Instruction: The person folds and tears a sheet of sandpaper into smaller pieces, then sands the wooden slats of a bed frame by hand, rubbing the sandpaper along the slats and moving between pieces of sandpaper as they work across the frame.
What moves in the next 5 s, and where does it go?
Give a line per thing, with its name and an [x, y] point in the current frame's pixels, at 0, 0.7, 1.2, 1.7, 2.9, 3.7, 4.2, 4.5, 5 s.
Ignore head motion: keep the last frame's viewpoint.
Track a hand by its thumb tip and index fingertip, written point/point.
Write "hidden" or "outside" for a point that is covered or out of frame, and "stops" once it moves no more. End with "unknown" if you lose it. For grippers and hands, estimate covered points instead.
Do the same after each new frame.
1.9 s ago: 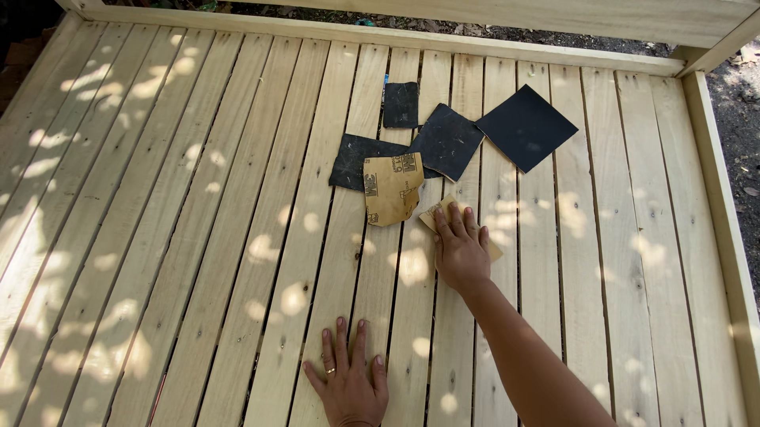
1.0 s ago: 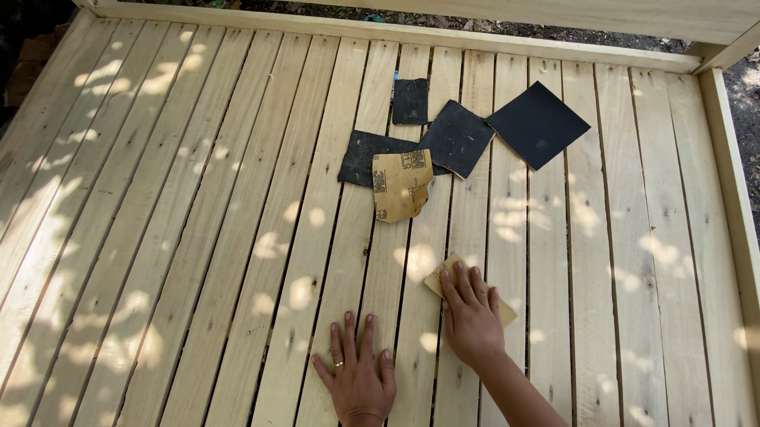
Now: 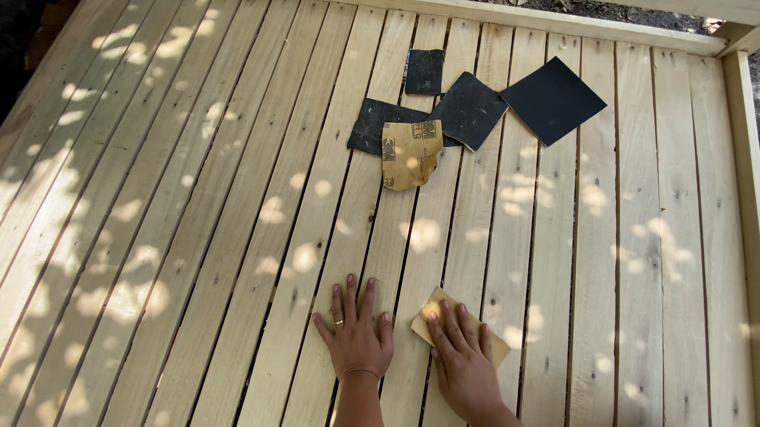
folded tan rectangular sandpaper: [460, 333] [495, 299] [481, 306] [484, 314] [465, 324] [462, 311] [474, 273] [471, 285] [478, 263]
right hand: [433, 345]/[431, 309] [478, 318]/[458, 294] [458, 327]/[476, 271] [460, 332]/[502, 285] [451, 310]/[461, 302] [448, 328]/[461, 310] [447, 307]/[456, 301] [446, 316]/[457, 306] [455, 301]/[455, 300]

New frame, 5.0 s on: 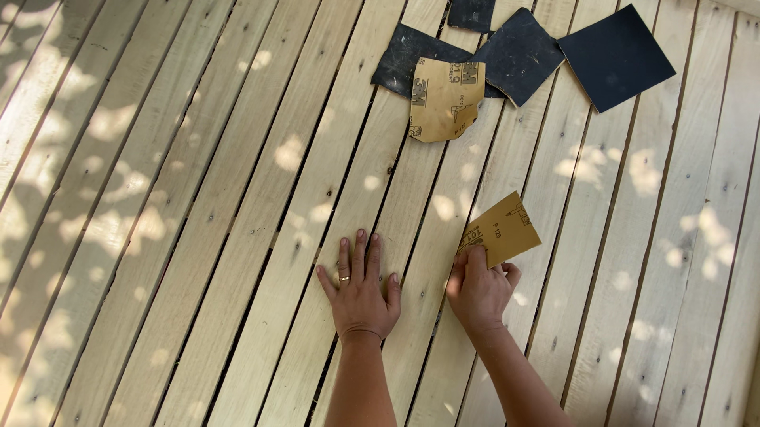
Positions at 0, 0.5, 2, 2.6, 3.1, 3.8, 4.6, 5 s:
folded tan rectangular sandpaper: [494, 236] [503, 249] [512, 268] [487, 246] [488, 264] [496, 243] [486, 275] [489, 250]
right hand: [463, 272]/[463, 271] [461, 270]/[466, 270] [477, 294]/[487, 299] [457, 279]/[459, 279] [456, 277]/[458, 282] [460, 277]/[460, 280] [452, 287]/[451, 290] [457, 283]/[457, 285]

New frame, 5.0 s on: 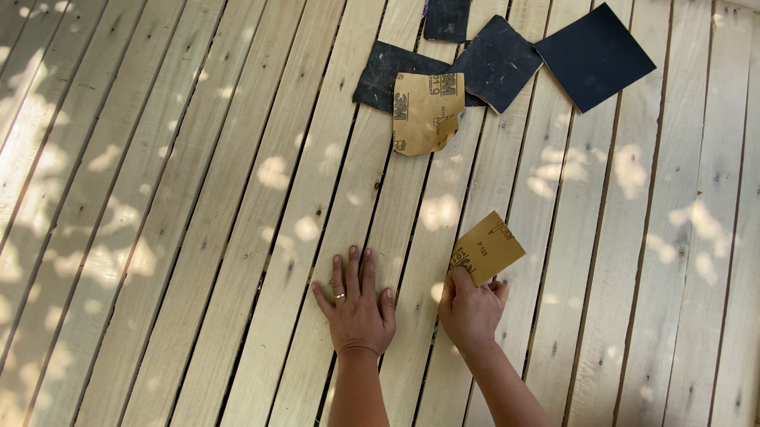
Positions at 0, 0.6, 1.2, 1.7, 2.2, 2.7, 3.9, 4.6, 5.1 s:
folded tan rectangular sandpaper: [482, 254] [484, 261] [490, 271] [496, 240] [490, 260] [496, 235] [495, 245] [485, 234] [470, 261]
right hand: [453, 289]/[452, 291] [457, 289]/[456, 294] [461, 288]/[462, 293] [465, 287]/[466, 293] [466, 283]/[467, 288] [468, 275]/[469, 278] [462, 267]/[466, 265] [462, 267]/[468, 263] [464, 274]/[463, 272]

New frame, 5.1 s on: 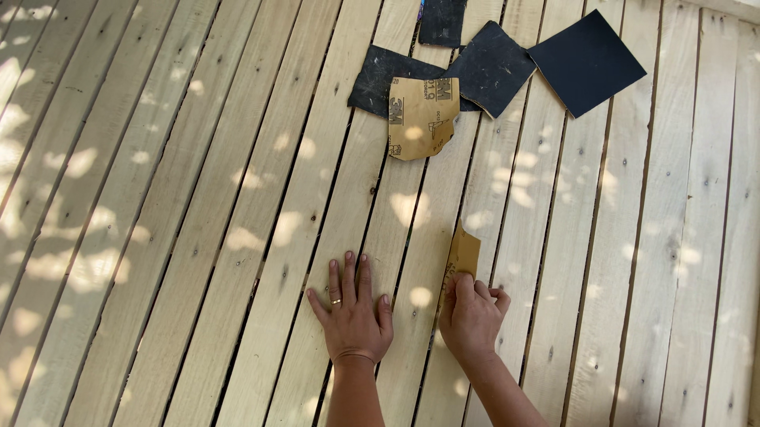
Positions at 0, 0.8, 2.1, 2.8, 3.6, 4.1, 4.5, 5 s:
folded tan rectangular sandpaper: [461, 266] [466, 247] [462, 257] [462, 266] [467, 264] [473, 228] [472, 236] [464, 240]
right hand: [454, 279]/[453, 277] [455, 275]/[455, 273] [455, 277]/[453, 276] [460, 283]/[460, 283] [445, 293]/[455, 277] [455, 266]/[461, 236] [451, 272]/[456, 242] [452, 274]/[456, 240]

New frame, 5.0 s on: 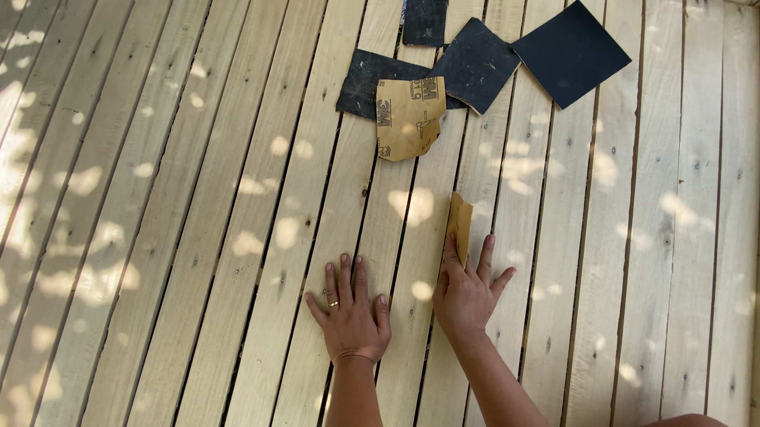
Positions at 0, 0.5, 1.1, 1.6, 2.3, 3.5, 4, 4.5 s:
folded tan rectangular sandpaper: [457, 235] [457, 238] [465, 219] [460, 216] [454, 256] [461, 221] [459, 232] [460, 239]
right hand: [448, 269]/[450, 235] [446, 264]/[451, 233] [447, 247]/[457, 219] [444, 250]/[455, 219] [441, 288]/[447, 257] [449, 256]/[453, 234] [447, 269]/[452, 244] [447, 274]/[453, 247]

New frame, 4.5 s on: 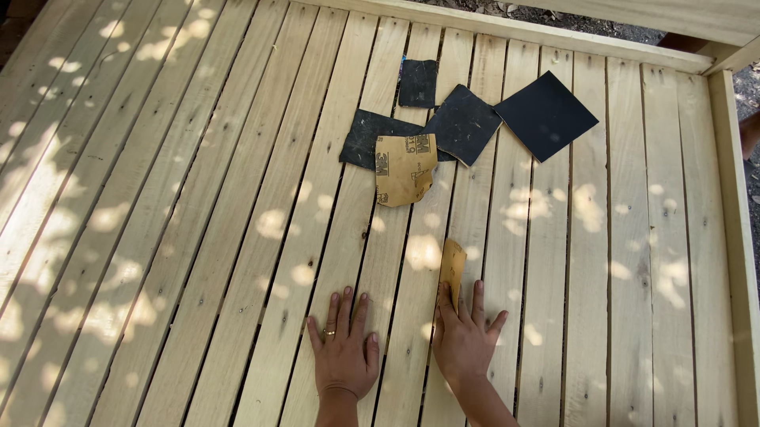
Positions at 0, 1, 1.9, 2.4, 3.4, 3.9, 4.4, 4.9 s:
folded tan rectangular sandpaper: [450, 279] [449, 303] [448, 299] [564, 237] [517, 284] stops
left hand: [370, 334]/[362, 296] [372, 332]/[363, 293] [375, 332]/[366, 293] [374, 330]/[366, 291] [373, 333]/[365, 294] [367, 334]/[360, 296] [363, 328]/[345, 292] [373, 322]/[347, 294]
right hand: [439, 313]/[444, 286] [440, 336]/[442, 309] [441, 329]/[445, 305] [543, 252]/[548, 239] [444, 311]/[441, 297] [440, 313]/[438, 293] [426, 312]/[427, 282] [425, 316]/[425, 285]

